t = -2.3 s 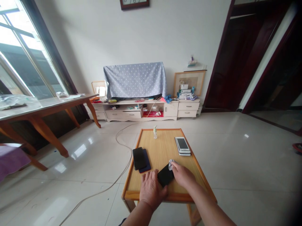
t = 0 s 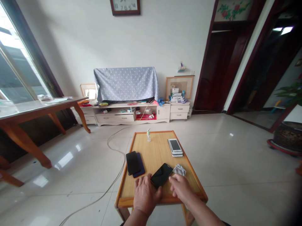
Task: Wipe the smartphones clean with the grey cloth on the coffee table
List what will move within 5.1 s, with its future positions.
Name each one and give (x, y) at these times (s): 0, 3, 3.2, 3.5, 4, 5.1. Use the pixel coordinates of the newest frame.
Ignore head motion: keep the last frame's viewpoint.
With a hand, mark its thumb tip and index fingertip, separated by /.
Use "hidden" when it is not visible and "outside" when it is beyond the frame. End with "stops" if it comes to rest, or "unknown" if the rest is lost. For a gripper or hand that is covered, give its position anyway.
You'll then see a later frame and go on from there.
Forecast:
black smartphone: (162, 176) (175, 144) stops
black smartphone: (133, 163) (133, 163) (133, 163) (133, 163) (132, 164) (155, 167)
right hand: (170, 176)/(171, 182) (181, 145)/(182, 148) (182, 147)/(183, 150) (171, 154)/(171, 157) (139, 164)/(139, 163) (156, 175)/(158, 174)

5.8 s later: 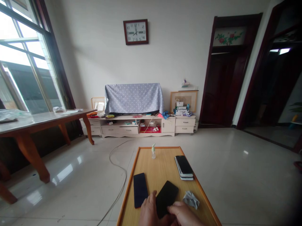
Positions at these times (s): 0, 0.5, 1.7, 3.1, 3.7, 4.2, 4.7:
grey cloth: (191, 200) (186, 197) (171, 204) (170, 199) (177, 191) (170, 195) (161, 202)
black smartphone: (166, 198) (170, 201) (167, 202) (168, 203) (168, 206) (168, 204) (172, 200)
left hand: (165, 217)/(156, 192) (162, 224)/(160, 195) outside/(157, 207) (161, 224)/(157, 208) outside/(157, 206) (163, 225)/(157, 203) (160, 221)/(157, 202)
right hand: (167, 209)/(168, 213) (186, 190)/(186, 190) (178, 201)/(173, 204) (164, 219)/(164, 204) (172, 202)/(171, 197) (167, 209)/(165, 200) (163, 216)/(156, 204)

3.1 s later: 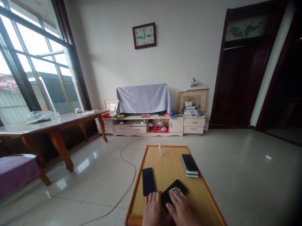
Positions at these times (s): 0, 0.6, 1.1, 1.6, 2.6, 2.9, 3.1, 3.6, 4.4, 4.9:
grey cloth: (175, 191) (181, 184) (174, 186) (166, 192) (168, 202) (173, 195) (174, 193) (181, 185) (174, 194) (176, 189)
right hand: (168, 204)/(169, 193) (176, 191)/(175, 188) (171, 197)/(169, 190) (167, 202)/(162, 192) (167, 211)/(165, 215) (174, 201)/(173, 198) (170, 203)/(170, 193) (174, 195)/(176, 188) (170, 206)/(167, 199) (170, 200)/(169, 194)

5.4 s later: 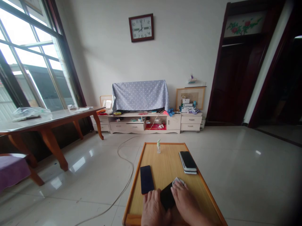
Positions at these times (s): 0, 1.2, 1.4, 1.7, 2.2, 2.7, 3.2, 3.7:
grey cloth: (178, 181) (168, 183) (178, 179) (170, 185) (174, 179) (177, 180) (179, 182) (182, 186)
black smartphone: (169, 194) (174, 189) (170, 195) (175, 190) (169, 194) stops
right hand: (171, 190)/(170, 186) (168, 196)/(162, 187) (175, 190)/(172, 180) (170, 199)/(164, 188) (172, 192)/(167, 182) (175, 193)/(171, 182) (174, 194)/(172, 186) (177, 196)/(175, 189)

